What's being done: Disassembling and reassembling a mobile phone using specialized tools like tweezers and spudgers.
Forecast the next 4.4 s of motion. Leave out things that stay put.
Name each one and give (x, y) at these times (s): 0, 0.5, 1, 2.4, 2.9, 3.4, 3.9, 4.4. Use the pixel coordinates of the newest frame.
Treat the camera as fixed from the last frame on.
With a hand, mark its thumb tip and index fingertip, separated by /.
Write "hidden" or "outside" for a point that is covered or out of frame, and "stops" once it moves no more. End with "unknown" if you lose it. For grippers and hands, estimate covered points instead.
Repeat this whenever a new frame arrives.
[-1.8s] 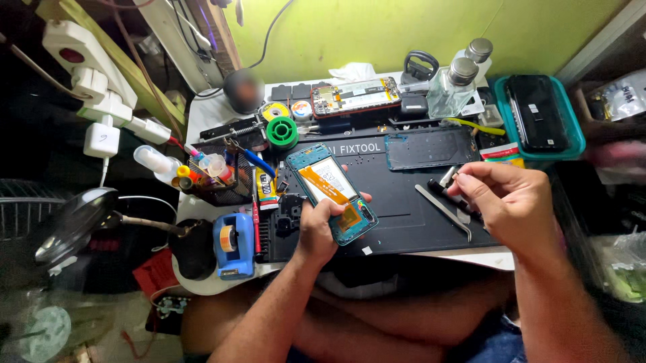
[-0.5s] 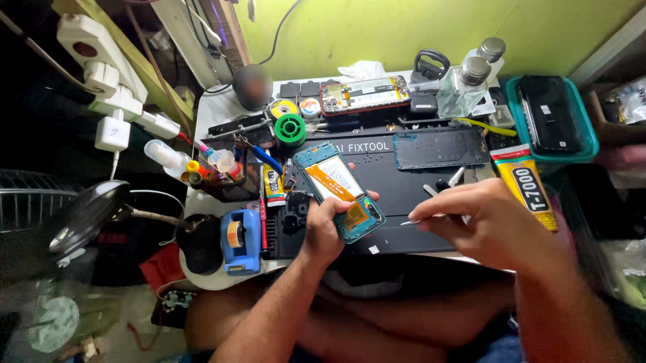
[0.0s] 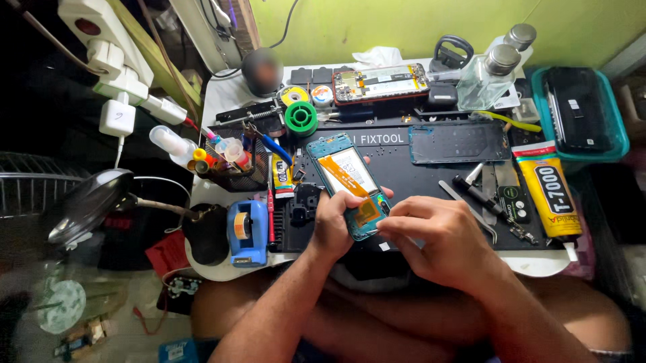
thin metal pry tool: (389, 230) (397, 220) (382, 235) (398, 231) (392, 227) (394, 229) (398, 229) (399, 228)
left hand: (370, 183)/(361, 173) (355, 188)/(366, 169) (332, 175)/(362, 162) (340, 182)/(342, 166) (349, 180)/(343, 169) (349, 180)/(346, 169) (347, 181)/(348, 168) (342, 180)/(349, 169)
right hand: (386, 228)/(380, 238) (402, 219)/(394, 223) (379, 237)/(375, 234) (380, 232)/(376, 214) (381, 228)/(369, 217) (381, 231)/(370, 218) (377, 233)/(370, 223) (372, 235)/(370, 221)

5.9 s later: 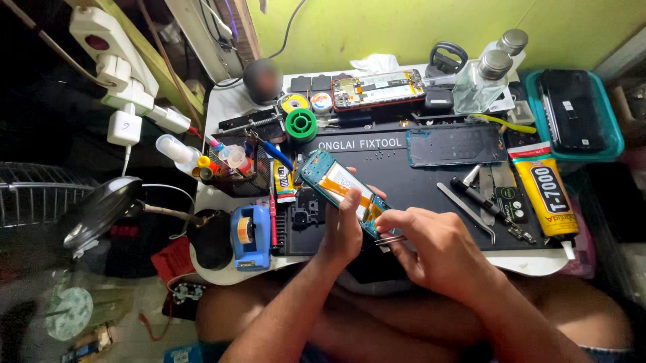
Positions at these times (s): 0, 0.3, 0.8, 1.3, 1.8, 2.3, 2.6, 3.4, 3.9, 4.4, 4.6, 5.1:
opened teal smartphone: (345, 197) (346, 194) (342, 195) (343, 192) (347, 199) (349, 203) (350, 203) (355, 204) (356, 205) (356, 205) (358, 204) (348, 202)
thin metal pry tool: (392, 239) (383, 234) (405, 233) (390, 236) (448, 221) (460, 210) (459, 210) (452, 213) (459, 213) (464, 207) (441, 213) (388, 226)
left hand: (353, 192)/(356, 174) (357, 192)/(358, 175) (341, 185)/(351, 174) (340, 186)/(349, 174) (339, 190)/(361, 167) (343, 192)/(367, 168) (341, 190)/(364, 168) (340, 194)/(377, 173) (341, 195)/(380, 174) (338, 194)/(379, 174) (317, 183)/(381, 174) (321, 192)/(364, 178)
right hand: (386, 237)/(373, 221) (390, 242)/(381, 224) (396, 240)/(388, 226) (382, 241)/(376, 227) (421, 231)/(415, 217) (429, 229)/(424, 212) (424, 231)/(424, 199) (417, 234)/(413, 201) (429, 221)/(419, 193) (422, 242)/(424, 187) (421, 230)/(410, 190) (393, 233)/(379, 219)

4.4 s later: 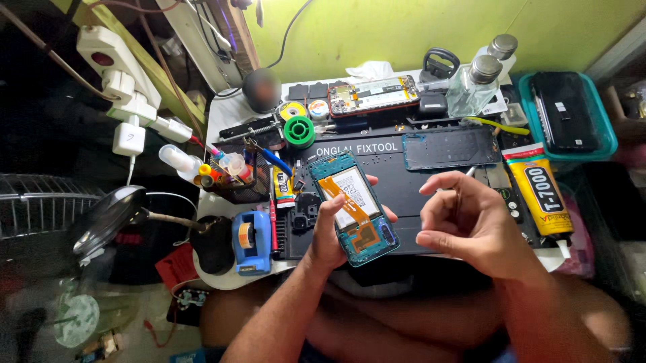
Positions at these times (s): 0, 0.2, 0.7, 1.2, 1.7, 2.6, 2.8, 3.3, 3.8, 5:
thin metal pry tool: (457, 208) (435, 214) (384, 228) (388, 230) (400, 224) (389, 225) (388, 224) (398, 224) (389, 218) (397, 224)
left hand: (335, 198)/(375, 178) (315, 188)/(377, 178) (319, 197)/(361, 182) (321, 205)/(340, 179) (307, 200)/(338, 178) (309, 200)/(334, 179) (309, 200)/(334, 179) (311, 201)/(333, 179) (308, 198)/(327, 178) (315, 199)/(330, 180)
right hand: (417, 243)/(418, 189) (417, 231)/(406, 192) (390, 235)/(375, 222) (384, 235)/(381, 220) (401, 223)/(393, 221) (391, 221)/(384, 223) (388, 221)/(384, 225) (389, 220)/(384, 216) (397, 216)/(388, 218) (401, 220)/(396, 223)

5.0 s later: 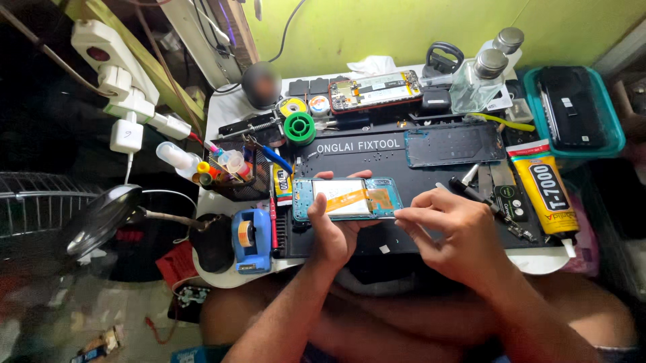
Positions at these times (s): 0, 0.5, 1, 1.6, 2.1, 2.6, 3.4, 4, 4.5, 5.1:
thin metal pry tool: (399, 219) (394, 217) (389, 214) stops
right hand: (403, 215)/(398, 218) (399, 217)/(390, 218) (393, 213)/(384, 217) (388, 211)/(383, 212) (394, 222)/(396, 221) (395, 215)/(391, 219) (395, 214)/(397, 223) stops

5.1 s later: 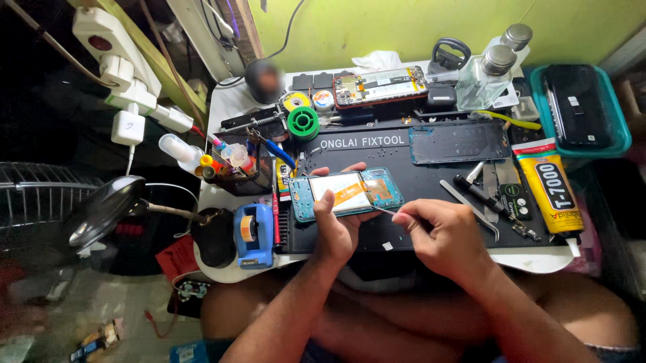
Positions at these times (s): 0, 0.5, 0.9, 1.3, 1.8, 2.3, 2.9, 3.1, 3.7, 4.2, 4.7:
opened teal smartphone: (344, 195) (347, 196) (347, 195) (349, 196) (349, 197) (349, 196) (348, 197) (348, 196) (349, 196) (380, 209) (391, 212)
left hand: (324, 191)/(326, 171) (328, 193)/(328, 172) (326, 191)/(328, 172) (328, 192)/(329, 171) (329, 191)/(330, 171) (331, 192)/(331, 171) (329, 194)/(329, 172) (329, 193)/(329, 171) (330, 194)/(330, 171) (376, 212)/(372, 179) (352, 191)/(352, 175)
right hand: (397, 211)/(400, 223) (399, 210)/(401, 219) (394, 219)/(401, 221) (396, 217)/(399, 226) (399, 213)/(402, 233) (396, 215)/(397, 231) (398, 214)/(399, 225) (399, 214)/(398, 228) (396, 219)/(392, 223) (392, 242)/(396, 176) (409, 246)/(407, 191)

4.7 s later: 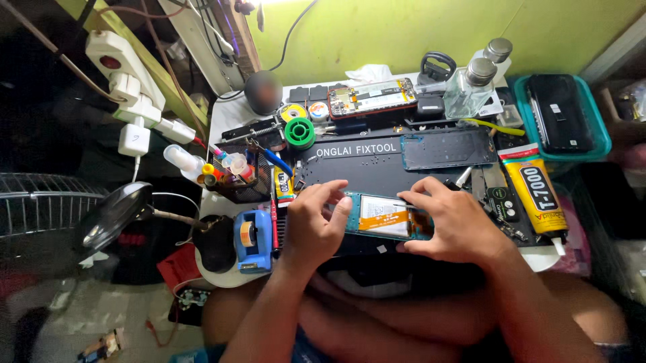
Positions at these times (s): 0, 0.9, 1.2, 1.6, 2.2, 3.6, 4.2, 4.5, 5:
opened teal smartphone: (385, 217) (397, 219) (397, 219) (397, 219) (397, 219) (390, 219) (380, 227) (360, 214) (354, 213)
thin metal pry tool: hidden (398, 207) (402, 201) (403, 204) (398, 170) hidden hidden (396, 221) (391, 228)
left hand: (346, 197)/(347, 183) (396, 212)/(390, 210) (397, 209)/(398, 205) (395, 206)/(394, 209) (391, 179)/(392, 175) (325, 183)/(324, 171) (353, 209)/(358, 183) (327, 207)/(333, 190) (304, 214)/(326, 195)
right hand: (403, 250)/(401, 197) (414, 228)/(403, 194) (415, 209)/(414, 212) (410, 216)/(418, 225) (488, 159)/(476, 158) (398, 248)/(404, 203) (385, 255)/(383, 222) (409, 229)/(389, 214) (389, 232)/(381, 224)

